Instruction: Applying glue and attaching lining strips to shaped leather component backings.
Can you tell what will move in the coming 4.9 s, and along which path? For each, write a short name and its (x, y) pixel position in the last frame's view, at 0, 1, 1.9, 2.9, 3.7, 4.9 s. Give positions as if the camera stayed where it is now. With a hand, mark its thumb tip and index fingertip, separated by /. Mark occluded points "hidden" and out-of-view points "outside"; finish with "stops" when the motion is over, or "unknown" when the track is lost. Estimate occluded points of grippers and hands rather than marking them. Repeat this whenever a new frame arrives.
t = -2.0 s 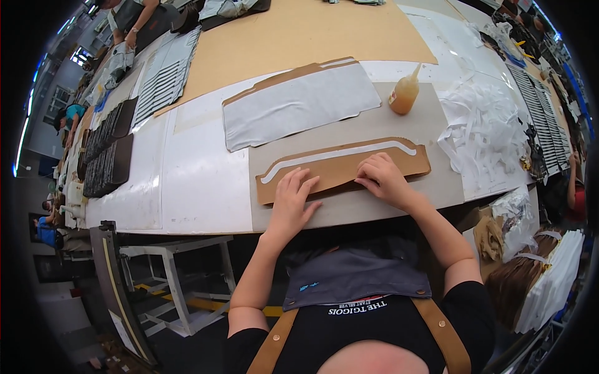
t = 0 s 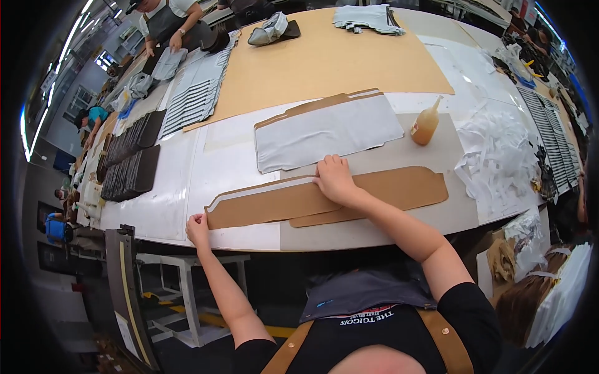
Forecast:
brown shaped leather piece: (269, 202) (262, 193) (325, 149) stops
amber glue squeeze bottle: (425, 125) (425, 125) (431, 120) (471, 196) (468, 199) (466, 200)
left hand: (204, 214)/(201, 217) (192, 205)/(192, 206) (248, 173)/(240, 160) (241, 176)/(242, 167) stops
right hand: (316, 179)/(320, 173) (326, 164)/(328, 161) (432, 127)/(413, 119) (472, 198)/(489, 189) (469, 201)/(484, 194) (463, 205)/(480, 196)

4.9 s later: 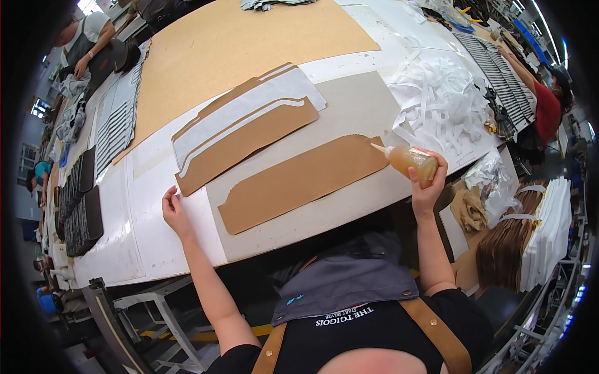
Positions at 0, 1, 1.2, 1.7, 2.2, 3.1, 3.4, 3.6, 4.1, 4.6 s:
amber glue squeeze bottle: (410, 162) (387, 158) (379, 158) (352, 166) (322, 175) (273, 191) (267, 195) (263, 198) (251, 209) (335, 96)
right hand: (409, 166)/(427, 153) (385, 162)/(404, 145) (377, 164)/(397, 145) (350, 174)/(368, 152) (318, 185)/(334, 159) (272, 204)/(277, 175) (266, 208)/(269, 179) (265, 212)/(266, 182) (253, 222)/(254, 190) (346, 94)/(339, 91)

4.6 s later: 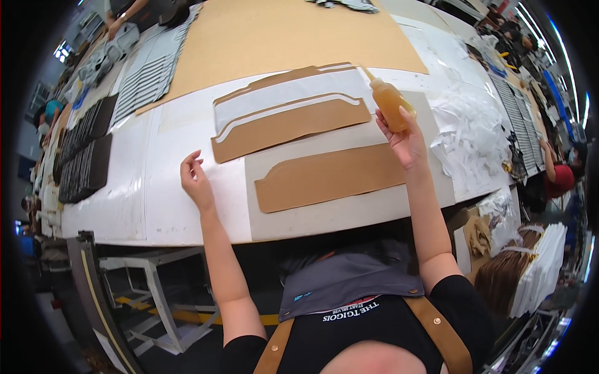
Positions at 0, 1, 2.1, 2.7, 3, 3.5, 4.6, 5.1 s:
amber glue squeeze bottle: (391, 105) (410, 118) stops
white lining strip: hidden (462, 136) (376, 236) (342, 165) (336, 159) (333, 159) (345, 156) (350, 156)
left hand: (194, 162)/(197, 153) (216, 152)/(222, 144) (371, 248)/(358, 252) (313, 171)/(302, 175) (305, 164)/(293, 165) (301, 163)/(290, 164) (309, 167)/(336, 160) (307, 167)/(334, 160)
right hand: (404, 105)/(394, 101) (463, 132)/(464, 131) (381, 244)/(374, 233) (373, 161)/(380, 163) (364, 152)/(372, 155) (361, 152)/(368, 153) (371, 151)/(377, 144) (390, 150)/(392, 144)

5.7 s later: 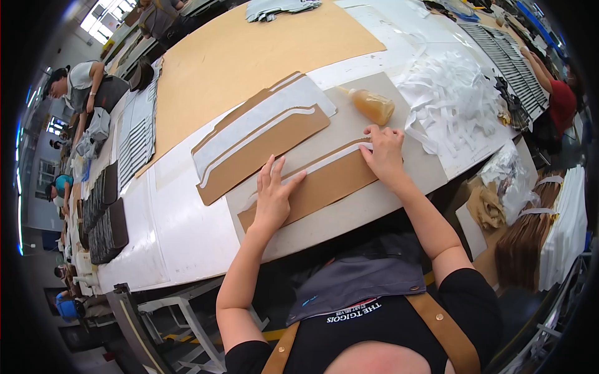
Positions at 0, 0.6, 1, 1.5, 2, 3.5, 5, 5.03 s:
white lining strip: (321, 164) (305, 171) (306, 171) (309, 170) (310, 169) (309, 171) (301, 174) (302, 174)
left hand: (281, 190)/(302, 172) (345, 172)/(353, 150) (350, 168)/(355, 148) (356, 169)/(364, 149) (360, 169)/(369, 149) (255, 200)/(249, 207) (263, 227)/(249, 215) (263, 228)/(249, 216)
right hand: (364, 145)/(366, 133) (369, 145)/(371, 131) (370, 146)/(373, 131) (384, 159)/(382, 152) (384, 158)/(382, 149) (299, 200)/(289, 187) (272, 217)/(258, 207) (272, 217)/(258, 207)

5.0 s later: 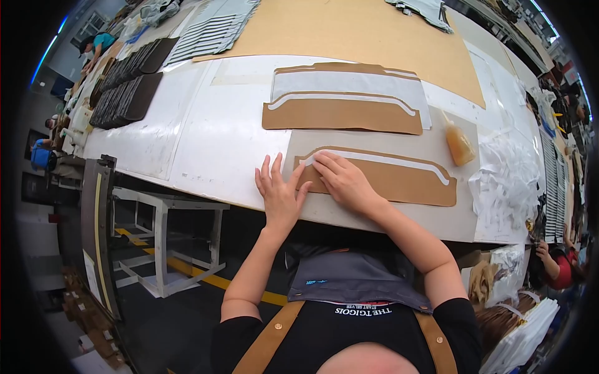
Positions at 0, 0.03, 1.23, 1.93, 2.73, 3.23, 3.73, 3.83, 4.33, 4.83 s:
left hand: (308, 183)/(303, 164) (308, 183)/(303, 164) (351, 185)/(346, 153) (292, 169)/(287, 161) (297, 164)/(293, 160) (297, 163)/(293, 161) (295, 163)/(289, 150) (296, 163)/(289, 152) (282, 165)/(279, 150) (356, 182)/(363, 174)
right hand: (325, 178)/(319, 161) (325, 179)/(319, 162) (360, 191)/(372, 158) (399, 195)/(407, 176) (313, 187)/(309, 163) (314, 184)/(307, 163) (313, 184)/(306, 163) (313, 184)/(308, 164) (355, 194)/(356, 176) (444, 188)/(448, 187)

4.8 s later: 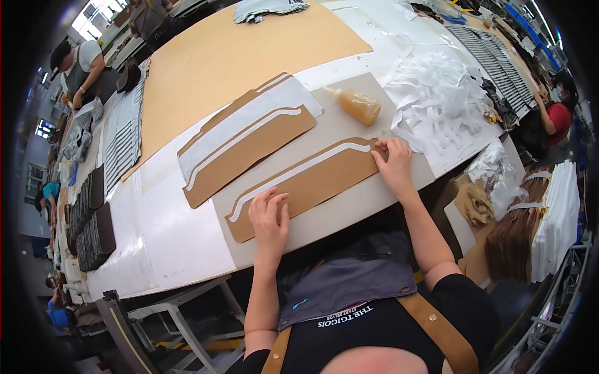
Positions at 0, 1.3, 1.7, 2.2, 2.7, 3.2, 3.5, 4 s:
brown shaped leather piece: (305, 185) (246, 150) (252, 151) stops
amber glue squeeze bottle: (358, 106) (358, 106) (358, 103) (417, 132) (416, 159) (413, 159) stops
white lining strip: (297, 170) (240, 134) stops
left hand: (284, 206)/(283, 196) (212, 160)/(203, 153) (223, 182)/(213, 172) (196, 196)/(194, 186) (192, 198)/(194, 190) (194, 197)/(199, 191) stops
right hand: (374, 152)/(378, 148) (305, 113)/(306, 102) (356, 113)/(378, 96) (426, 132)/(434, 116) (418, 160)/(434, 146) (413, 160)/(429, 146) (412, 161)/(429, 147) (410, 164)/(427, 148)

